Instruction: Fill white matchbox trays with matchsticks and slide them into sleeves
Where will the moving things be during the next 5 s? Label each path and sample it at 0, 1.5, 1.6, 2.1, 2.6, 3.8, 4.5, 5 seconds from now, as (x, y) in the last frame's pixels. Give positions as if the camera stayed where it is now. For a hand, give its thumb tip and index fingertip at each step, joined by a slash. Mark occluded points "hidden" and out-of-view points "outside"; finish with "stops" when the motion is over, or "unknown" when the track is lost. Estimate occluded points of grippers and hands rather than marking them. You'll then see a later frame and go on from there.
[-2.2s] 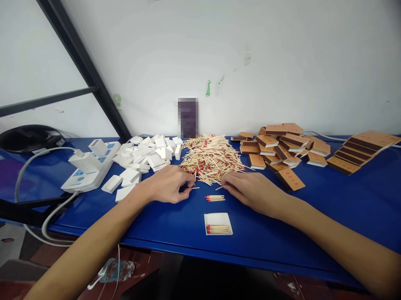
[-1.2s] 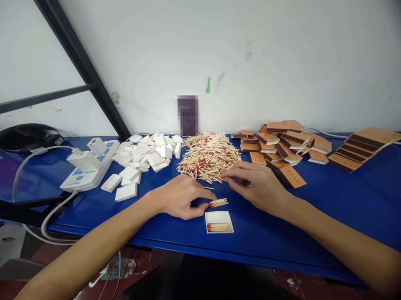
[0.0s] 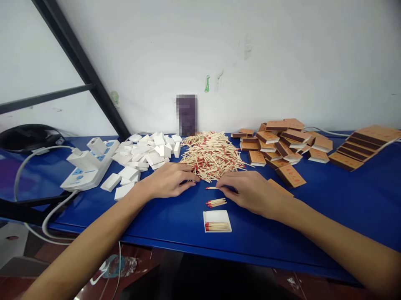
left hand: (194, 183)/(199, 183) (209, 194)/(213, 196) (208, 194)/(211, 194) (184, 178)/(189, 180) (186, 180)/(189, 182) (209, 195)/(207, 196) (201, 196)/(198, 193) (196, 192)/(199, 195)
right hand: (223, 187)/(219, 192) (218, 173)/(216, 176) (220, 174)/(218, 177) (221, 189)/(217, 190) (219, 189)/(218, 190) (217, 186)/(217, 191) (214, 190)/(217, 193) (217, 190)/(218, 194)

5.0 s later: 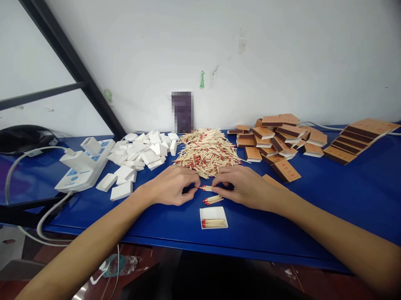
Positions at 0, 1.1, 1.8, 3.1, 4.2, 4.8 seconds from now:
bunch of red-tipped matchsticks: (213, 200) (212, 196) (208, 191) (206, 189) (211, 209) hidden
left hand: (193, 190)/(196, 192) (204, 199)/(201, 192) (201, 194)/(200, 189) (201, 192)/(197, 188) (199, 192)/(198, 189) (200, 186)/(198, 187)
right hand: (213, 187)/(214, 191) (215, 200)/(214, 196) (211, 193)/(207, 193) (210, 190)/(210, 194) (220, 209)/(221, 219) (221, 223)/(226, 232)

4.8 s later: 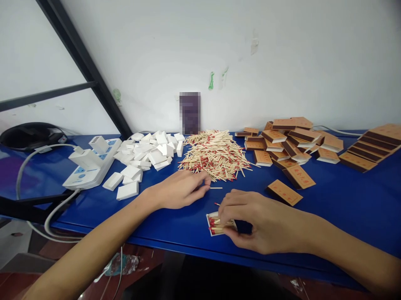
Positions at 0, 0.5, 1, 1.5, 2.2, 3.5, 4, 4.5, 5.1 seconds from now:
white matchbox tray: (221, 223) (222, 223) (220, 224) (214, 212) (217, 211) (217, 215) stops
bunch of red-tipped matchsticks: hidden hidden hidden hidden hidden hidden (211, 181) (215, 193) (211, 195)
left hand: (208, 189)/(205, 190) (211, 218)/(209, 216) (214, 241)/(209, 210) (204, 216)/(198, 204) (205, 211)/(202, 207) (201, 179)/(205, 174) (202, 180)/(203, 181) (208, 190)/(212, 191) (203, 189)/(207, 190)
right hand: (230, 229)/(236, 238) (237, 199)/(243, 209) (233, 208)/(239, 211) (227, 202)/(229, 206) (218, 216)/(220, 211) (214, 182)/(213, 181) (218, 184)/(219, 189) (225, 189)/(217, 190) (221, 192)/(220, 194)

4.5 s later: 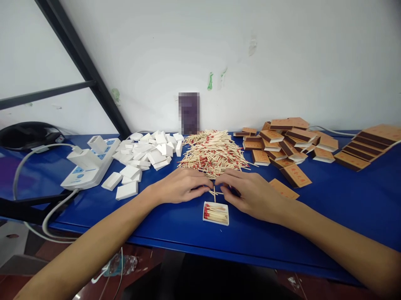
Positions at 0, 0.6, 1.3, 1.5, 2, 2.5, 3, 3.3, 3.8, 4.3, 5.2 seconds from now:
left hand: (208, 189)/(211, 190) (203, 189)/(206, 189) (200, 191)/(204, 195) (204, 194)/(208, 197) (207, 187)/(206, 184) (189, 179)/(191, 180) (192, 177)/(193, 179) (199, 180)/(198, 182) (216, 194)/(216, 190) (197, 186)/(197, 187) (201, 192)/(209, 196)
right hand: (224, 188)/(216, 189) (220, 191)/(219, 193) (227, 191)/(230, 195) (225, 187)/(226, 191) (218, 193)/(220, 196) (222, 191)/(224, 195) (222, 190)/(226, 195) (223, 187)/(226, 192) (222, 186)/(224, 192) (217, 195)/(217, 197) (233, 180)/(230, 182)

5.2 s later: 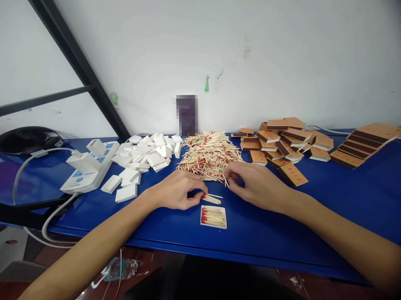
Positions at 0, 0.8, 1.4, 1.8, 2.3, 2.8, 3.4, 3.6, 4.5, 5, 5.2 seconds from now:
left hand: (200, 194)/(207, 197) (192, 183)/(194, 185) (206, 186)/(209, 185) (202, 186)/(202, 186) (201, 185)/(200, 186) (203, 180)/(205, 181) (200, 179)/(199, 181) (199, 176)/(199, 178) (207, 185)/(211, 184) (203, 177)/(190, 187) (202, 177)/(188, 188)
right hand: (231, 181)/(228, 182) (228, 178)/(221, 181) (219, 182)/(217, 185) (220, 176)/(219, 181) (220, 180)/(212, 173) (214, 188)/(216, 192) (222, 181)/(223, 185) (224, 179)/(226, 183) (223, 176)/(219, 178) (217, 186)/(207, 183) (215, 189)/(209, 185)

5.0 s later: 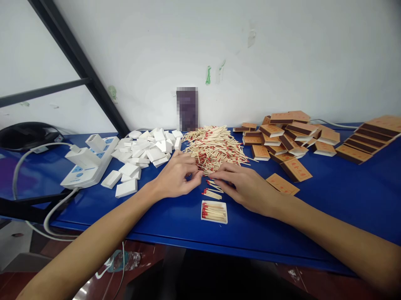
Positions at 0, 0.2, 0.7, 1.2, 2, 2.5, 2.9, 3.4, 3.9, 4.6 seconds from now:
bunch of red-tipped matchsticks: (212, 193) (213, 192) (213, 191) (213, 189) (214, 187) (214, 186) (215, 186) (215, 186) (214, 202) (211, 209)
left hand: (204, 172)/(191, 182) (203, 172)/(188, 183) (202, 171)/(195, 179) (205, 187)/(203, 184) (205, 189)/(206, 187) (207, 188)/(206, 184) (207, 188)/(204, 184) (206, 189)/(203, 185) (207, 206)/(204, 202) (212, 225)/(200, 204)
right hand: (218, 181)/(207, 178) (216, 184)/(210, 180) (216, 186)/(214, 187) (212, 195)/(209, 188) (216, 189)/(213, 192) (217, 186)/(212, 190) (219, 187)/(214, 190) (217, 187)/(214, 190) (220, 202)/(219, 210) (217, 210)/(216, 218)

